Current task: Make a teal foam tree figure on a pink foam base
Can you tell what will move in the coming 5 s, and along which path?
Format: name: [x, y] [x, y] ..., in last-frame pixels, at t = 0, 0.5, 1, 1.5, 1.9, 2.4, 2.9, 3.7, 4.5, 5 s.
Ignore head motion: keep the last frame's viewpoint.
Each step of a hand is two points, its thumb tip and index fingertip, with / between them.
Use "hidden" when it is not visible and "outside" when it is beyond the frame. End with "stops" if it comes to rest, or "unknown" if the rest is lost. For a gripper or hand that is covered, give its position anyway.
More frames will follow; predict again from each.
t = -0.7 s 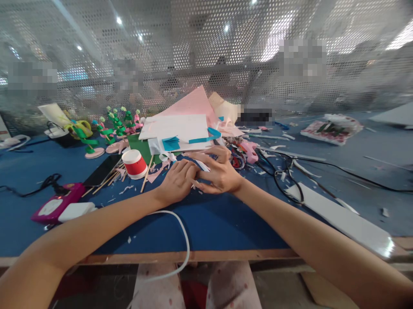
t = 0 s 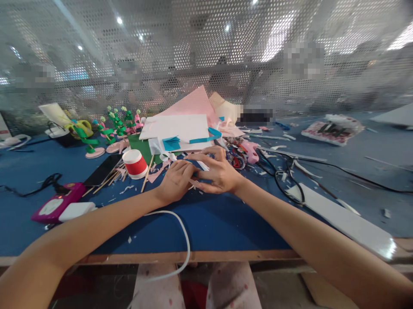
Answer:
left hand: [198, 176]/[197, 174] [196, 172]/[193, 159] [194, 167]/[195, 160] [196, 172]/[201, 170] [199, 179]/[204, 181] [199, 180]/[201, 185] [200, 185]/[201, 186] [197, 181]/[197, 183] [193, 169]/[199, 164] [194, 168]/[198, 165]
right hand: [194, 184]/[196, 180] [198, 175]/[194, 178] [202, 156]/[188, 155] [190, 173]/[192, 179] [192, 183]/[197, 188] [193, 182]/[198, 187] [194, 185]/[198, 187] [192, 187]/[196, 187] [196, 179]/[195, 173] [198, 174]/[197, 173]

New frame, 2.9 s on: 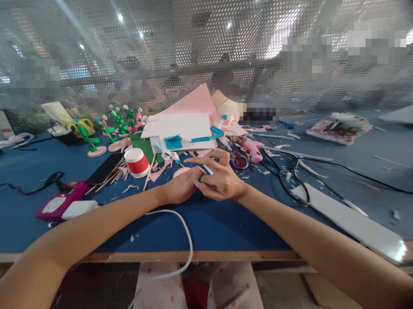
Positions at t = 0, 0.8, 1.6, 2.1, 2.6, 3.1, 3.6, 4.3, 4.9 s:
left hand: [202, 184]/[204, 185] [200, 179]/[200, 182] [196, 168]/[201, 163] [196, 167]/[200, 164] [197, 171]/[203, 164] [197, 171]/[201, 166] [197, 169]/[201, 167] [197, 172]/[202, 169] [202, 173]/[205, 165]
right hand: [197, 184]/[201, 186] [195, 186]/[199, 186] [198, 178]/[197, 172] [200, 173]/[199, 172] [201, 177]/[198, 175] [201, 177]/[196, 175] [202, 178]/[197, 176] stops

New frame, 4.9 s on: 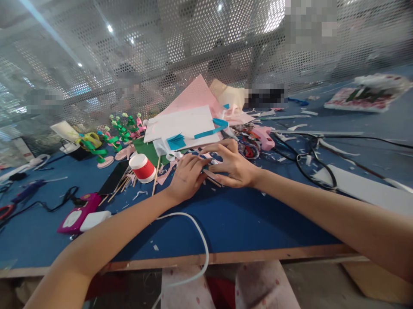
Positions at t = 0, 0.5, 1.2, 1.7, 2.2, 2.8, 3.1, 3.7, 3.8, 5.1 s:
left hand: [208, 171]/[210, 162] [205, 170]/[209, 167] [208, 171]/[212, 169] [208, 168]/[206, 160] [205, 167]/[207, 161] [206, 172]/[215, 170] [205, 174]/[218, 170] [206, 172]/[212, 171] [205, 172]/[212, 172] [203, 163]/[201, 154]
right hand: [211, 177]/[207, 175] [212, 179]/[205, 177] [211, 177]/[211, 178] [212, 176]/[209, 178] [214, 167]/[204, 171] [208, 182]/[209, 180] [208, 181]/[213, 180] [208, 178]/[210, 177] [209, 179]/[211, 178] [207, 161]/[199, 164]

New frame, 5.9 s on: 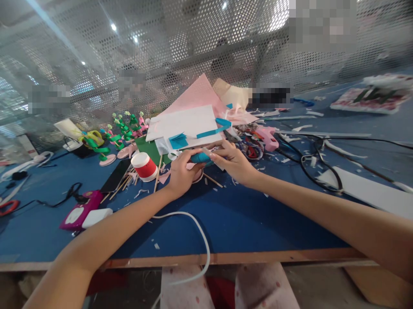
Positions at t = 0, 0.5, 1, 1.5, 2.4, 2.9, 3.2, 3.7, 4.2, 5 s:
curled teal foam strip: [200, 158] [200, 155] [204, 154] [203, 153] [202, 154] [202, 154] [202, 153] [206, 149] [213, 153] [208, 154]
left hand: [204, 162]/[202, 152] [200, 160]/[200, 149] [208, 163]/[201, 144] [204, 160]/[202, 148] [204, 162]/[202, 148] [207, 165]/[201, 145] stops
right hand: [208, 155]/[201, 158] [209, 151]/[204, 153] [208, 153]/[205, 156] [209, 152]/[204, 152] [206, 157]/[203, 154] [206, 156]/[202, 156] [208, 153]/[205, 155] [224, 134]/[223, 140] [219, 138]/[220, 143] [218, 140]/[218, 145]

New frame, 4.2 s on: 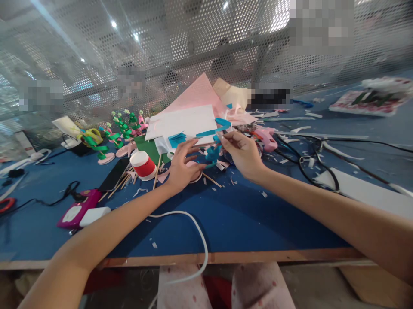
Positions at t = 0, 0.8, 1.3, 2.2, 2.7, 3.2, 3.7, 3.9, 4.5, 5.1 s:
curled teal foam strip: [212, 153] [206, 154] [206, 152] [209, 153] [213, 145] [209, 150] [205, 149] [207, 148] [209, 148] [213, 153]
left hand: [207, 164]/[199, 141] [208, 166]/[198, 142] [204, 163]/[198, 141] [212, 168]/[198, 139] [207, 166]/[201, 151] [203, 164]/[206, 160] [206, 164]/[197, 157] [203, 162]/[198, 159] [200, 163]/[198, 157] [202, 165]/[211, 173]
right hand: [218, 138]/[219, 143] [217, 139]/[217, 145] [212, 144]/[213, 146] [221, 133]/[225, 137] [228, 127]/[228, 131] [222, 136]/[222, 137] [223, 137]/[224, 135] [223, 135]/[231, 139] [225, 136]/[234, 134] [223, 140]/[230, 140]

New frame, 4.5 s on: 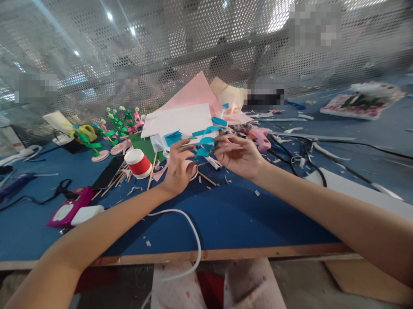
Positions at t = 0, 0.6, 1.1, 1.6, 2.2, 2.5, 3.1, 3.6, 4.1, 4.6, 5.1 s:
curled teal foam strip: [205, 147] [208, 152] [208, 153] [198, 149] [181, 149] [180, 151] [180, 151] [187, 153] [185, 156] stops
thin wooden stick with teal tip: [205, 176] [205, 176] [205, 176] [205, 176] [203, 170] [196, 163] [198, 136] [190, 144] [186, 152] [186, 153] [188, 155]
left hand: [196, 161]/[194, 156] [198, 164]/[206, 171] [204, 169]/[210, 176] [192, 156]/[190, 156] [180, 143]/[173, 146] [176, 143]/[171, 145] [175, 143]/[170, 147] [180, 144]/[174, 146] [185, 146]/[178, 149] [184, 148]/[174, 144] [185, 148]/[177, 143]
right hand: [221, 135]/[229, 133] [218, 139]/[225, 139] [217, 140]/[223, 140] [216, 136]/[216, 145] [208, 177]/[206, 165] [216, 166]/[208, 165] [214, 149]/[210, 151] [197, 159]/[197, 164] [197, 167]/[196, 170] [196, 166]/[199, 172] [197, 167]/[202, 169]

